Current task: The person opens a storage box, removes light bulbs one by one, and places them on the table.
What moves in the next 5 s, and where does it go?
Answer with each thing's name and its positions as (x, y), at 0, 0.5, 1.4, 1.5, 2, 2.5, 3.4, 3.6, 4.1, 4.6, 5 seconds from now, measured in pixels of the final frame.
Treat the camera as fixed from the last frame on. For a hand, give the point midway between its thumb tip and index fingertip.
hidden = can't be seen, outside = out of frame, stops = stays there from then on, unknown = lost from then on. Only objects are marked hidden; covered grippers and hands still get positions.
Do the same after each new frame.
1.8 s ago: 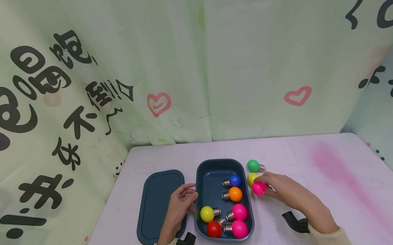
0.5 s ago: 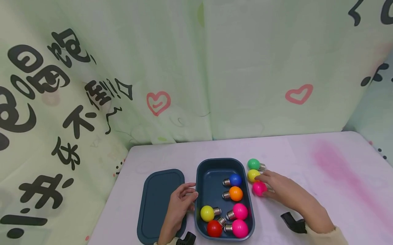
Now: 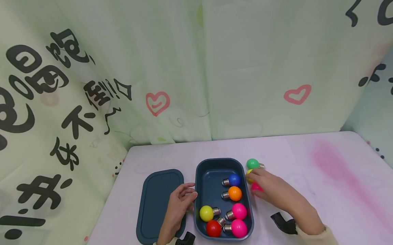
yellow light bulb: (208, 214) (208, 214) (208, 214) (208, 214) (208, 214) (206, 213) (206, 210) (208, 208) (218, 205) (229, 200) (237, 197)
right hand: (252, 186) (238, 188) (218, 199) (216, 201) (209, 207) (208, 211) (208, 210) (210, 209) (220, 205) (231, 202) (240, 200)

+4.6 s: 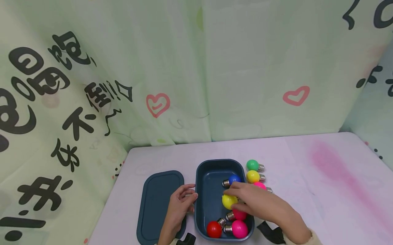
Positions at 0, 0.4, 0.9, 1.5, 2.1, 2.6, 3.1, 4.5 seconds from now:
yellow light bulb: (230, 201) (238, 197) (248, 197) (259, 198) (263, 204) (264, 206) (263, 204) hidden
right hand: (232, 202) (240, 200) (250, 199) (261, 201) (264, 205) (266, 208) (266, 206) (237, 209)

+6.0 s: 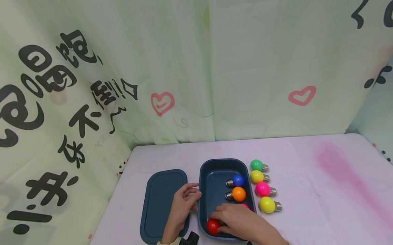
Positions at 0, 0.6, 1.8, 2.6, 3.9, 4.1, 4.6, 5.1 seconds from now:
red light bulb: (214, 227) (213, 227) (238, 218) (256, 217) (272, 224) stops
right hand: (218, 226) (217, 225) (241, 220) (259, 218) (273, 225) (273, 225) (273, 222) (272, 217)

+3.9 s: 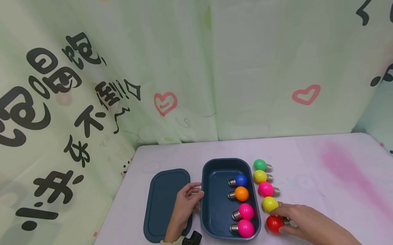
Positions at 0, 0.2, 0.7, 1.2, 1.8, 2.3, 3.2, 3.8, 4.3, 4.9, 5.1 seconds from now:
right hand: (277, 225) (277, 225) (277, 222) (276, 217) (264, 203) (253, 192) (241, 182) (240, 183) (239, 182) (243, 178) (246, 178)

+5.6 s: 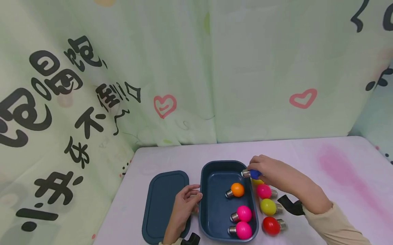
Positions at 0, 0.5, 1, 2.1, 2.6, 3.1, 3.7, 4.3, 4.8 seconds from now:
blue light bulb: (254, 174) (267, 174) (280, 174) (284, 174) stops
right hand: (256, 178) (270, 178) (282, 177) (284, 176) (284, 176) (283, 177) (281, 175) (260, 179) (243, 187)

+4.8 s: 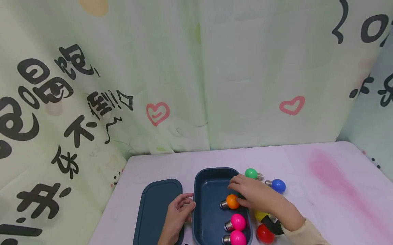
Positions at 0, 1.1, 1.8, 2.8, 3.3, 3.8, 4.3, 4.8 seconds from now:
orange light bulb: (232, 201) (233, 196) (258, 185) (279, 190) (278, 192) (279, 191) (280, 193) (281, 195)
right hand: (236, 194) (235, 198) (260, 188) (279, 195) (278, 195) (276, 194) (264, 193) (244, 205)

